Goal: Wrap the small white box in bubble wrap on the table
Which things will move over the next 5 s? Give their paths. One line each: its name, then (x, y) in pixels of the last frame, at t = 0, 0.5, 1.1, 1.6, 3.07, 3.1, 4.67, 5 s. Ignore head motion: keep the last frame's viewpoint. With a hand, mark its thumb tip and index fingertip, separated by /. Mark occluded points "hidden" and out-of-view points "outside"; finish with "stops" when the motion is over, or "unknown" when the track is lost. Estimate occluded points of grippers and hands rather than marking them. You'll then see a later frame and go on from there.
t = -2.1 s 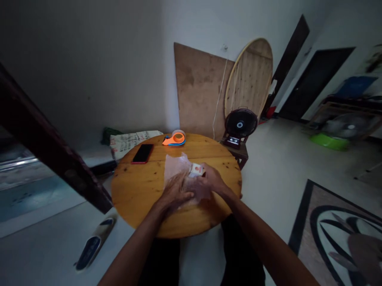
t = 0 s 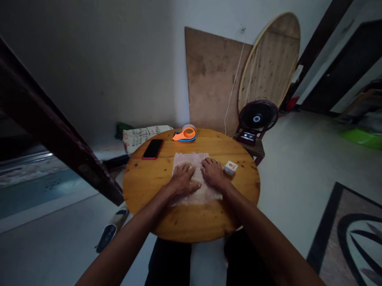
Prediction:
sheet of bubble wrap: (194, 179) (193, 179) (192, 179) (192, 179) (191, 176) (191, 177) (192, 179) (190, 186)
left hand: (199, 187)/(196, 170) (197, 189)/(196, 170) (194, 183)/(191, 169) (192, 191)/(189, 167) (180, 192)/(177, 177) (180, 192)/(177, 177) (201, 197)/(198, 179) (200, 198)/(199, 181)
right hand: (202, 167)/(202, 164) (201, 167)/(201, 162) (201, 167)/(202, 162) (201, 168)/(202, 161) (202, 167)/(202, 164) (202, 167)/(203, 164) (207, 166)/(204, 160) (229, 173)/(229, 162)

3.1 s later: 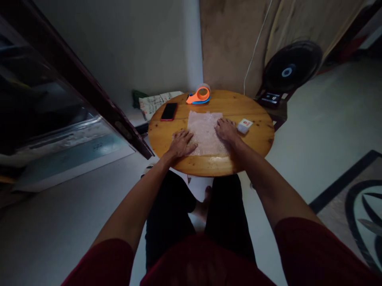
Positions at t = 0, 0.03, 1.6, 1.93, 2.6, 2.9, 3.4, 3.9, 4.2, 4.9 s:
small white box: (244, 126) (244, 126) (244, 126) (245, 126) (214, 147) (215, 129) (218, 129) (215, 129) (215, 128) (207, 135)
left hand: (197, 145)/(193, 134) (197, 145)/(194, 134) (215, 148)/(213, 135) (215, 148)/(214, 137) unknown
right hand: (217, 126)/(217, 124) (217, 126)/(217, 124) (222, 124)/(220, 118) (243, 130)/(245, 119) (220, 149)/(212, 144) (219, 130)/(215, 126) (219, 129)/(219, 124) (218, 133)/(215, 124) (216, 130)/(215, 125) (211, 139)/(206, 128)

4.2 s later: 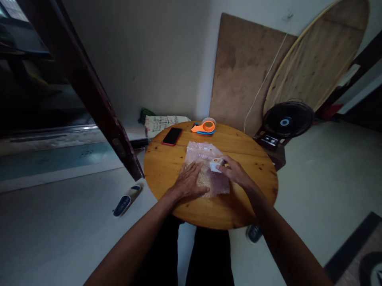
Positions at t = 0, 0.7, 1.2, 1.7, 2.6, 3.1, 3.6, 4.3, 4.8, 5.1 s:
small white box: (216, 164) (208, 170) (207, 170) (207, 170) (210, 170) (210, 170) (212, 169) stops
left hand: (208, 190)/(203, 163) (207, 188)/(201, 160) (204, 184)/(201, 160) (204, 185)/(202, 161) (198, 201)/(199, 198) (197, 191)/(198, 194) (200, 194)/(207, 184) (201, 197)/(201, 198) (200, 181)/(200, 184) (201, 164)/(201, 164)
right hand: (218, 167)/(217, 161) (211, 177)/(207, 163) (210, 177)/(207, 164) (210, 177)/(207, 163) (211, 177)/(208, 162) (210, 176)/(207, 163) (214, 169)/(211, 162) (212, 174)/(209, 163) (220, 166)/(215, 159) (216, 170)/(215, 165)

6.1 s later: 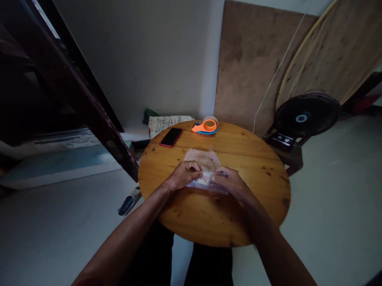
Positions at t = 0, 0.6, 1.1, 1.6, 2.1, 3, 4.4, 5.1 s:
sheet of bubble wrap: (204, 171) (200, 172) (201, 173) (198, 172) (195, 172) (200, 171) (202, 169) (207, 169)
left hand: (205, 175)/(200, 176) (204, 175)/(199, 177) (203, 177)/(198, 177) (204, 177)/(203, 174) (178, 167)/(176, 167) (192, 175)/(192, 175) (197, 177)/(197, 177) (200, 183)/(204, 184)
right hand: (212, 177)/(214, 178) (211, 177)/(216, 180) (212, 178)/(216, 180) (207, 180)/(204, 178) (204, 182)/(200, 181) (205, 183)/(199, 181) (204, 182)/(199, 181) (213, 179)/(208, 176)

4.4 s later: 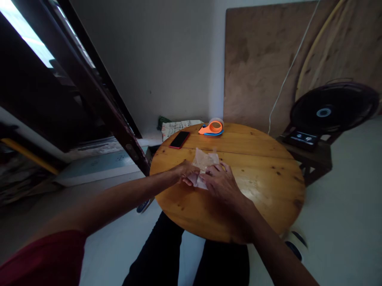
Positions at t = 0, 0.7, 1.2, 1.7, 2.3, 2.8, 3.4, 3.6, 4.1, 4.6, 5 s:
sheet of bubble wrap: (205, 168) (209, 168) (214, 173) (210, 172) (211, 169) (202, 168) (203, 167) (204, 168) (207, 167) (203, 167) (207, 169)
left hand: (200, 175)/(200, 176) (202, 180)/(207, 182) (201, 182)/(207, 183) (201, 183)/(206, 183) (202, 184)/(206, 184) (200, 181)/(205, 181) (205, 176)/(203, 176) (202, 178)/(203, 176) stops
right hand: (206, 180)/(202, 179) (215, 177)/(210, 174) (224, 174)/(225, 175) (219, 179)/(226, 186) (219, 175)/(225, 163) (205, 171)/(210, 162) (210, 179)/(203, 167) (214, 170)/(205, 166) (217, 153)/(215, 156) (221, 147)/(217, 143) (215, 160)/(209, 160)

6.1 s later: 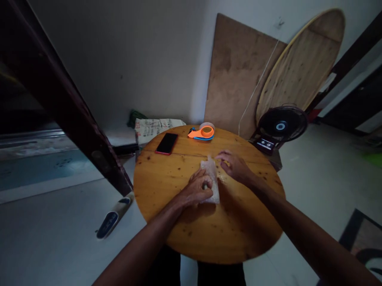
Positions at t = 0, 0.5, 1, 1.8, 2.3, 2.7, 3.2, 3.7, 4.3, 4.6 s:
sheet of bubble wrap: (210, 180) (211, 182) (210, 179) (211, 179) (210, 177) (213, 179) (213, 185) (211, 194) (210, 201) (213, 200)
left hand: (208, 192)/(209, 190) (207, 192)/(213, 186) (207, 192)/(215, 189) (211, 194)/(217, 194) (215, 196)/(215, 195) (214, 197)/(217, 193) (212, 197)/(212, 189) (209, 196)/(208, 182) (206, 205)/(209, 197) (209, 201)/(209, 196)
right hand: (220, 161)/(213, 158) (210, 173)/(207, 173) (216, 165)/(218, 171) (213, 168)/(214, 170) (213, 165)/(214, 167) (216, 173)/(220, 174) (218, 184)/(223, 184) (218, 199)/(218, 201) (220, 205)/(210, 203) (223, 201)/(217, 200)

